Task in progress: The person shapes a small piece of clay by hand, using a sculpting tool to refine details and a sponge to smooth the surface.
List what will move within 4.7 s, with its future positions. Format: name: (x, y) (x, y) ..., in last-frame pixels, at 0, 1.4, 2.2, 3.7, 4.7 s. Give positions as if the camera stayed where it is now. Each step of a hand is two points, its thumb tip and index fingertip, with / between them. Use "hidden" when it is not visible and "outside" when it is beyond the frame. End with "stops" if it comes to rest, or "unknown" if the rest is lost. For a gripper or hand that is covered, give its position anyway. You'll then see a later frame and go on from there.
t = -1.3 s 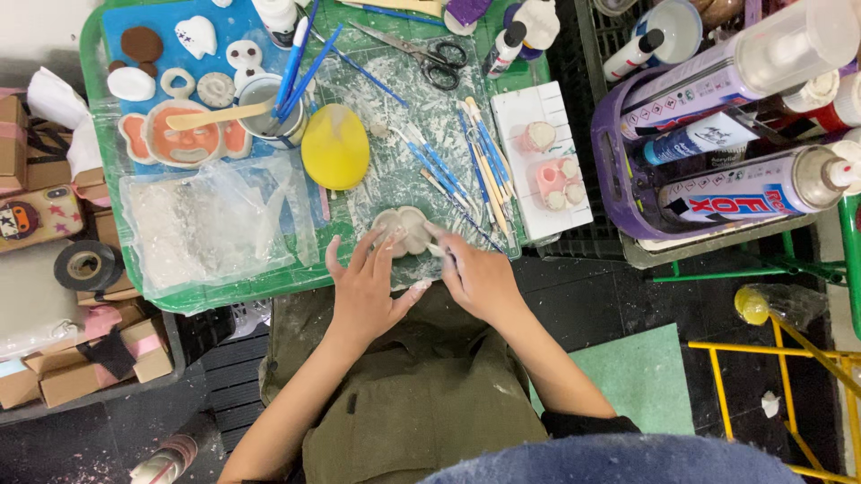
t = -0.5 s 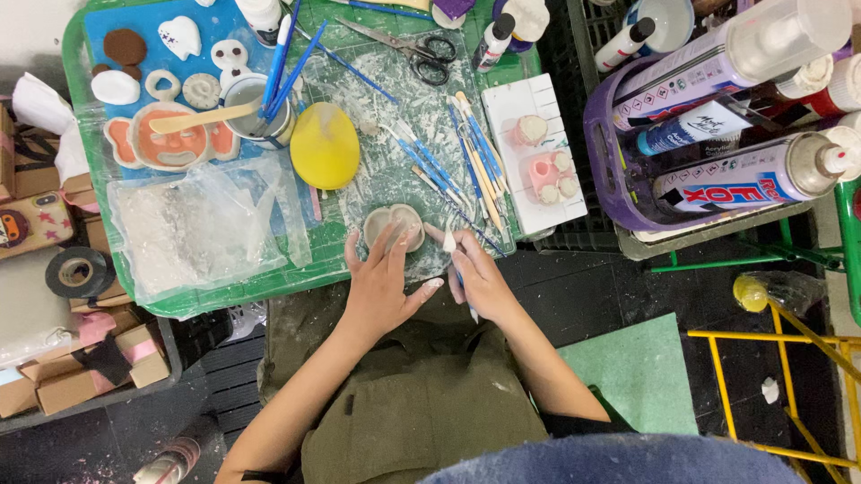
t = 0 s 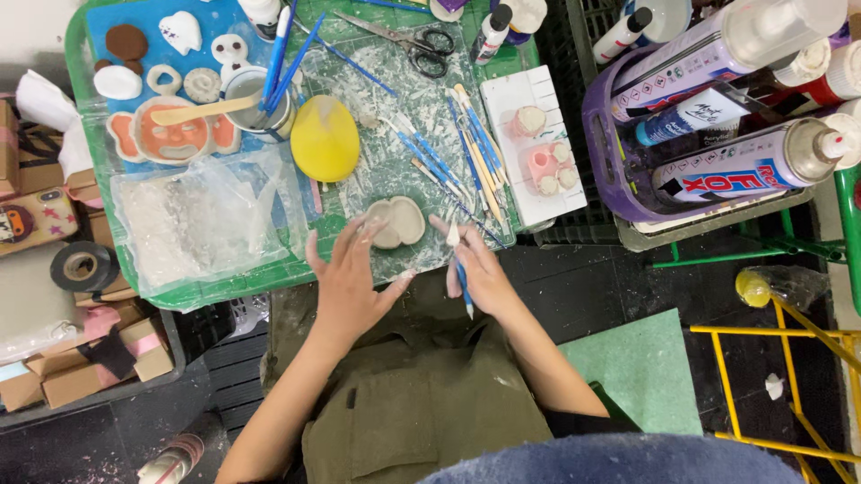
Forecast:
blue sculpting tool with white tips: (461, 273) (465, 251) (438, 265) (470, 286) (432, 188)
left hand: (410, 275)/(374, 226) (387, 278)/(353, 220) (388, 277)/(350, 218) (388, 273)/(347, 217) (381, 259)/(346, 202)
right hand: (461, 247)/(448, 243) (422, 261)/(425, 255) (412, 267)/(407, 261) (429, 278)/(421, 269) (410, 219)/(392, 183)

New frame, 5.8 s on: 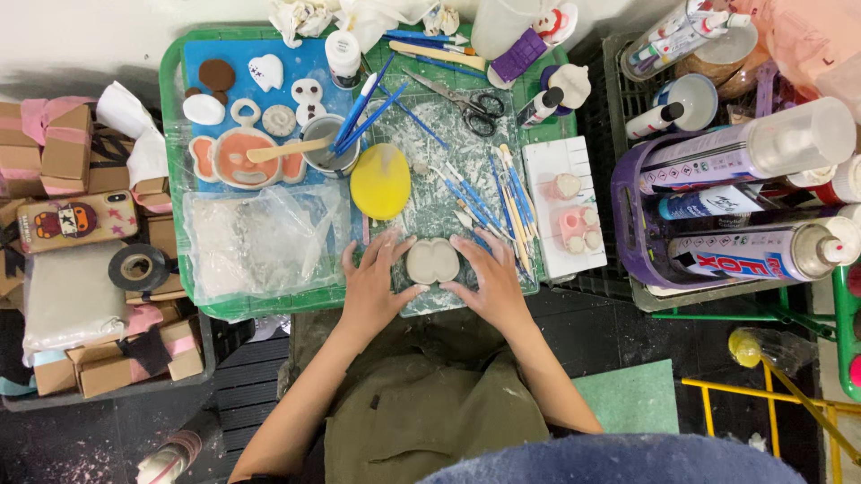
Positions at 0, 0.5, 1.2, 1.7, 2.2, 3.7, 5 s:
round yellow sponge: (381, 181) (381, 181) (381, 181) (381, 181) (381, 181) (381, 181) (484, 254)
left hand: (423, 291)/(403, 236) (423, 296)/(401, 239) (416, 288)/(401, 239) (416, 288)/(405, 248) (416, 297)/(410, 242) (403, 263)/(403, 248) (489, 275)/(481, 249)
right hand: (443, 286)/(456, 239) (487, 263)/(510, 233) (440, 287)/(456, 241) (451, 289)/(457, 258) (480, 260)/(482, 251) (462, 276)/(466, 262) (495, 256)/(496, 238)

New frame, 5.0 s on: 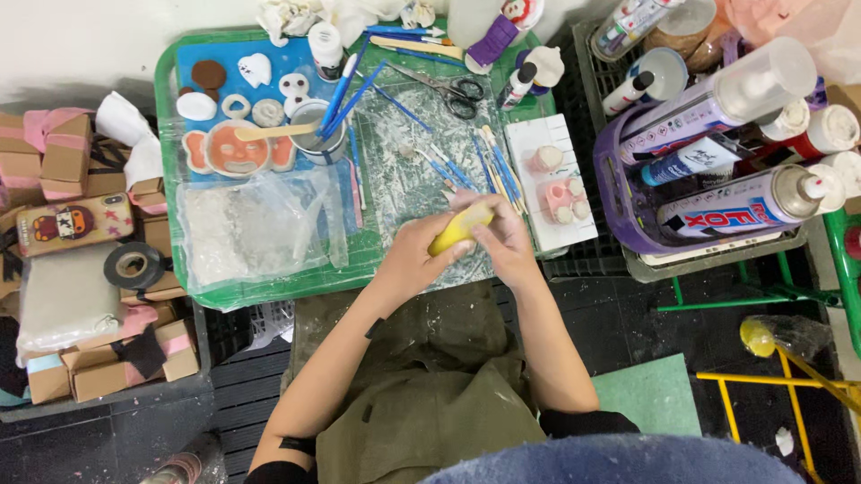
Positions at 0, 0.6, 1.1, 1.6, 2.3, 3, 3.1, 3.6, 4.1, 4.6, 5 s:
round yellow sponge: (461, 227) (476, 248) (466, 256) (473, 258) (472, 261) (466, 281) (453, 277) (455, 277) (434, 274) (460, 281) (411, 273)
left hand: (469, 249)/(460, 227) (441, 270)/(433, 240) (442, 274)/(433, 242) (442, 279)/(433, 244) (450, 280)/(440, 244) (406, 276)/(399, 241) (407, 276)/(397, 240) (407, 273)/(395, 236) (408, 277)/(395, 237) (408, 278)/(394, 237) (395, 277)/(391, 237)
right hand: (473, 228)/(472, 210) (468, 234)/(470, 219) (459, 235)/(460, 231) (470, 239)/(470, 226) (473, 241)/(471, 231) (460, 289)/(458, 273) (451, 285)/(453, 276) (448, 279)/(456, 273) (437, 277)/(436, 272) (452, 282)/(465, 278) (417, 281)/(416, 276)

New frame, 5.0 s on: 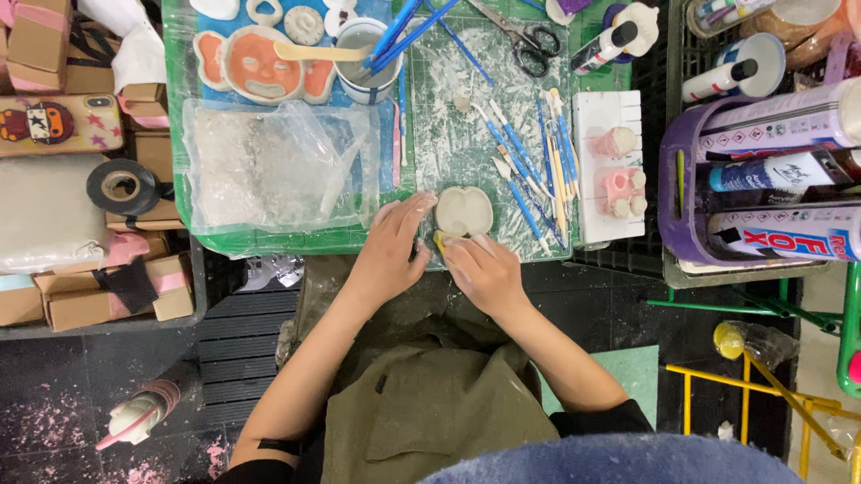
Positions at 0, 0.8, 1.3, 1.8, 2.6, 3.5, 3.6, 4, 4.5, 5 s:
round yellow sponge: (445, 245) (442, 178) (472, 207) (504, 237) (473, 178) (510, 252) (519, 255) (503, 252) (490, 249) (505, 257)
left hand: (422, 243)/(430, 200) (455, 277)/(397, 170) (450, 270)/(376, 179) (451, 273)/(389, 180) (450, 255)/(428, 177) (449, 252)/(427, 169) (446, 253)/(442, 194) (446, 249)/(441, 238) (444, 249)/(441, 240) (446, 266)/(441, 228)
right hand: (447, 252)/(449, 249) (439, 184)/(439, 163) (434, 219)/(418, 197) (493, 242)/(498, 229) (466, 195)/(452, 173) (495, 256)/(495, 231) (495, 255)/(507, 236) (482, 249)/(485, 229) (471, 244)/(476, 234) (481, 255)/(480, 226)

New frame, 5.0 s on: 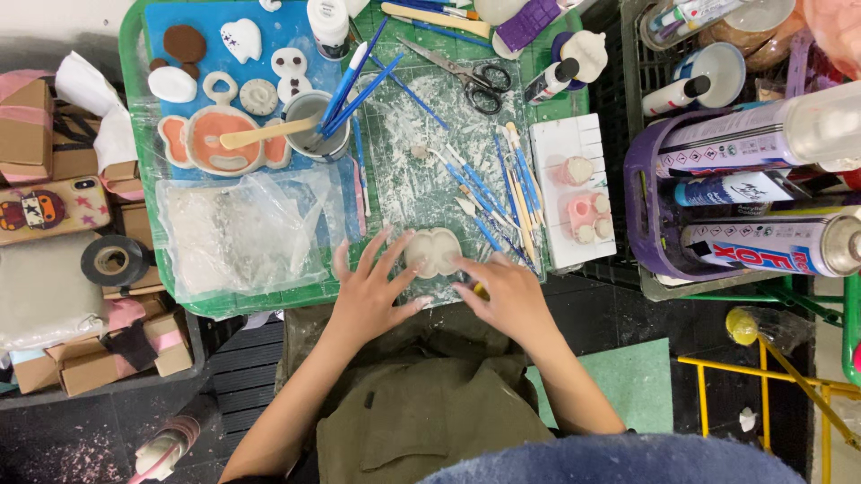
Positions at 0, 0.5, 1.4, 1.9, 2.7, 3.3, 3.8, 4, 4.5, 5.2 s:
left hand: (425, 301)/(415, 266) (425, 285)/(402, 233) (428, 291)/(410, 248) (436, 292)/(420, 246) (430, 285)/(411, 249) (432, 287)/(412, 249) (433, 288)/(415, 245) (435, 293)/(419, 250) (437, 303)/(421, 255) (436, 293)/(415, 263)
right hand: (456, 289)/(452, 261) (455, 281)/(456, 244) (450, 279)/(451, 237) (445, 270)/(432, 239) (448, 268)/(434, 239) (447, 267)/(432, 239) (449, 267)/(433, 242) (456, 273)/(443, 256) stops

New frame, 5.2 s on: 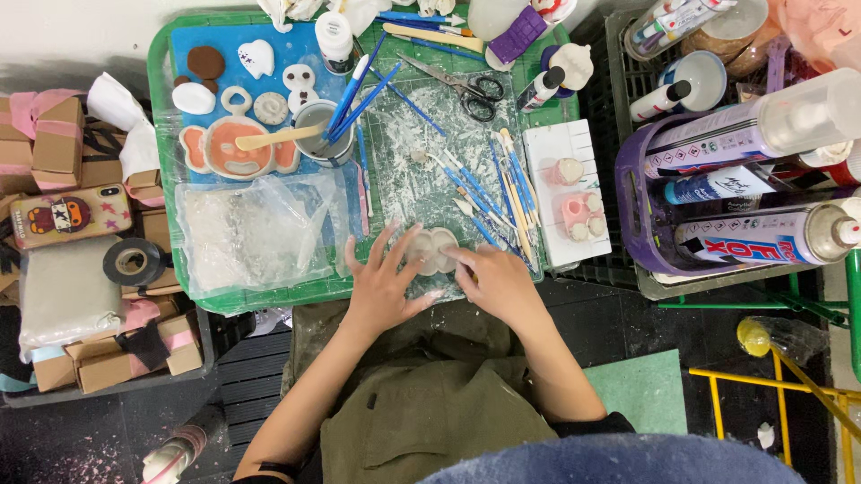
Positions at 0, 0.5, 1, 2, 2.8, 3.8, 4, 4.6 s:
left hand: (440, 290)/(420, 262) (438, 288)/(418, 255) (442, 291)/(420, 248) (435, 286)/(412, 257) (427, 294)/(406, 260) (436, 282)/(418, 246) (439, 283)/(420, 240) (428, 288)/(407, 254)
right hand: (458, 267)/(444, 249) (459, 261)/(447, 239) (457, 260)/(442, 235) (457, 262)/(443, 241) (469, 269)/(455, 256) (460, 257)/(442, 233) (457, 257)/(440, 235) (481, 255)/(469, 233)

